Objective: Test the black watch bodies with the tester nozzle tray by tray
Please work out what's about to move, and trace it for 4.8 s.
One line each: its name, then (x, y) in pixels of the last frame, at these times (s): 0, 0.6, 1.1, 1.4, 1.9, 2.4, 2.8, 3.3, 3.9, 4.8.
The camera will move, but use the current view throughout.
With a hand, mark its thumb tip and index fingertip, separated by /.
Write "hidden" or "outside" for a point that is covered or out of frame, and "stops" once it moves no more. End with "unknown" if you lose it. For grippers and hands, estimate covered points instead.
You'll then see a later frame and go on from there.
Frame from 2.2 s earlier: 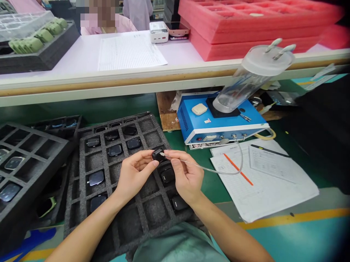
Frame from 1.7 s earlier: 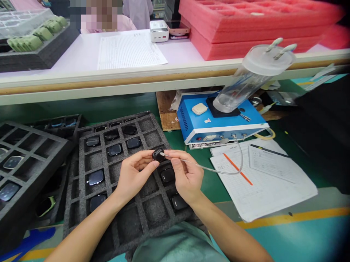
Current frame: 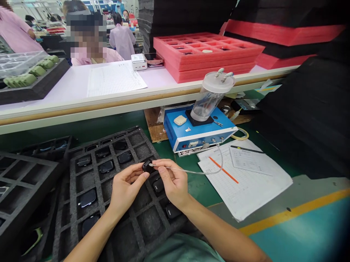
black watch body: (148, 167) (148, 167) (148, 167) (148, 168) (148, 166) (150, 166) (142, 154) (142, 150) stops
black watch body: (125, 157) (125, 157) (125, 157) (125, 157) (125, 157) (125, 157) (125, 157) (121, 162) (144, 169) (145, 165)
left hand: (150, 174)/(146, 165) (149, 175)/(146, 165) (149, 175)/(146, 165) (149, 175)/(146, 165) (150, 173)/(146, 165) (146, 171)/(145, 162) (136, 151)/(142, 146) (126, 161)/(130, 156) (150, 173)/(146, 162) (150, 172)/(146, 159)

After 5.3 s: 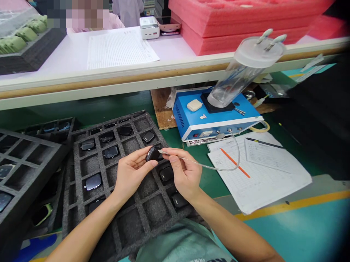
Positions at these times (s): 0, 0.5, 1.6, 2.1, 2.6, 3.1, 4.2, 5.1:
black watch body: (154, 154) (155, 152) (154, 154) (153, 154) (154, 153) (146, 143) (143, 124) (143, 124)
black watch body: (126, 131) (126, 131) (126, 131) (126, 131) (126, 131) (126, 131) (127, 133) (154, 152)
left hand: (159, 162)/(153, 147) (159, 162)/(152, 146) (159, 162)/(153, 148) (158, 162)/(153, 148) (158, 161)/(152, 146) (149, 144)/(148, 135) (126, 134)/(132, 128) (157, 156)/(152, 145)

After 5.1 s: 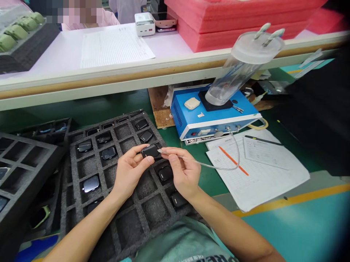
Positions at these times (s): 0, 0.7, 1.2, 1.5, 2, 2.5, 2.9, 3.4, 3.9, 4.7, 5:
black watch body: (151, 152) (150, 152) (151, 153) (153, 150) (153, 152) (153, 152) (153, 152) (148, 152) (150, 158) (136, 138) (139, 140)
tester nozzle with clear tube: (163, 151) (163, 152) (163, 152) (162, 150) (162, 151) (162, 151) (162, 151) (158, 151) (158, 141) (155, 147) (155, 148)
left hand: (154, 157)/(149, 145) (154, 157)/(150, 145) (155, 159)/(150, 146) (155, 158)/(148, 145) (156, 158)/(148, 145) (155, 158)/(149, 145) (156, 159)/(149, 145) (153, 156)/(145, 148) (154, 161)/(148, 152) (148, 141)/(141, 140) (150, 143)/(144, 139)
right hand: (171, 155)/(165, 153) (171, 156)/(164, 153) (171, 155)/(164, 153) (171, 154)/(164, 151) (169, 154)/(163, 150) (169, 153)/(163, 149) (169, 154)/(162, 150) (166, 156)/(164, 144) (159, 161)/(154, 160) (150, 182)/(148, 185) (163, 162)/(159, 165)

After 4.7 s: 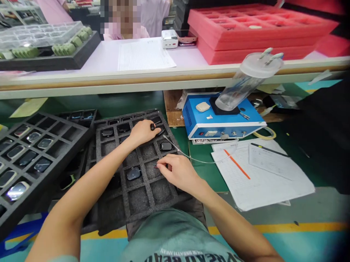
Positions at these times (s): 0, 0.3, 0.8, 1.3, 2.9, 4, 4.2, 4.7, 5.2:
black watch body: (153, 127) (154, 130) (149, 130) (145, 127) (157, 138) (159, 132) (160, 132) (164, 134) (164, 134)
tester nozzle with clear tube: (166, 138) (166, 139) (167, 134) (167, 137) (167, 137) (163, 130) (166, 133) (170, 135) (170, 135)
left hand: (161, 132)/(155, 131) (162, 135)/(158, 131) (166, 133)/(161, 131) (158, 124)/(155, 126) (168, 139)/(162, 134) (161, 135)/(159, 123) (162, 136)/(161, 125) (166, 139)/(165, 126) (166, 139)/(165, 126)
right hand: (160, 165)/(157, 168) (173, 150)/(169, 152) (169, 134)/(165, 139) (180, 139)/(175, 142) (177, 139)/(179, 144) (176, 131)/(174, 132) (182, 132)/(177, 132) (178, 134)/(174, 133) (177, 134)/(174, 133)

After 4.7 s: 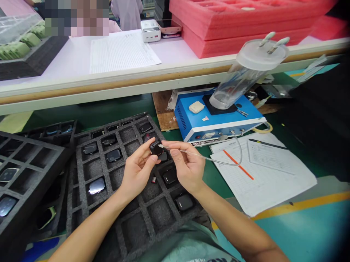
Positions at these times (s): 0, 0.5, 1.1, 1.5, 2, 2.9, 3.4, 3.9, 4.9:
black watch body: (156, 148) (157, 149) (156, 149) (156, 148) (156, 147) (156, 147) (146, 144) (144, 146) (143, 153)
tester nozzle with clear tube: (164, 147) (164, 147) (164, 147) (162, 147) (160, 146) (160, 146) (156, 154) stops
orange stick tool: (238, 164) (238, 164) (238, 164) (238, 164) (238, 164) (238, 164) (237, 157) (258, 154) (172, 157)
left hand: (159, 155)/(156, 138) (159, 156)/(156, 138) (158, 156)/(156, 138) (159, 155)/(156, 137) (160, 154)/(155, 136) (160, 153)/(154, 137) (157, 147)/(146, 139) (141, 142)/(155, 139) (141, 145)/(156, 147)
right hand: (173, 149)/(168, 148) (172, 149)/(168, 148) (172, 150)/(168, 148) (171, 149)/(167, 146) (171, 148)/(167, 145) (170, 147)/(165, 145) (243, 168)/(237, 168) (258, 163)/(253, 163) (180, 159)/(175, 161)

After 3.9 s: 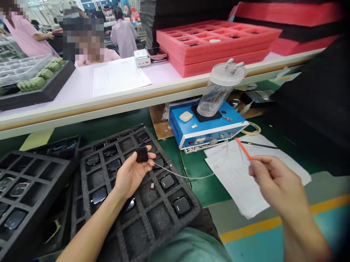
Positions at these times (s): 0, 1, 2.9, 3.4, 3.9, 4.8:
black watch body: (142, 154) (141, 161) hidden outside hidden hidden
orange stick tool: (249, 156) (170, 164) hidden hidden (240, 167) (240, 167)
right hand: (246, 164)/(242, 165) (173, 164)/(169, 167) unknown

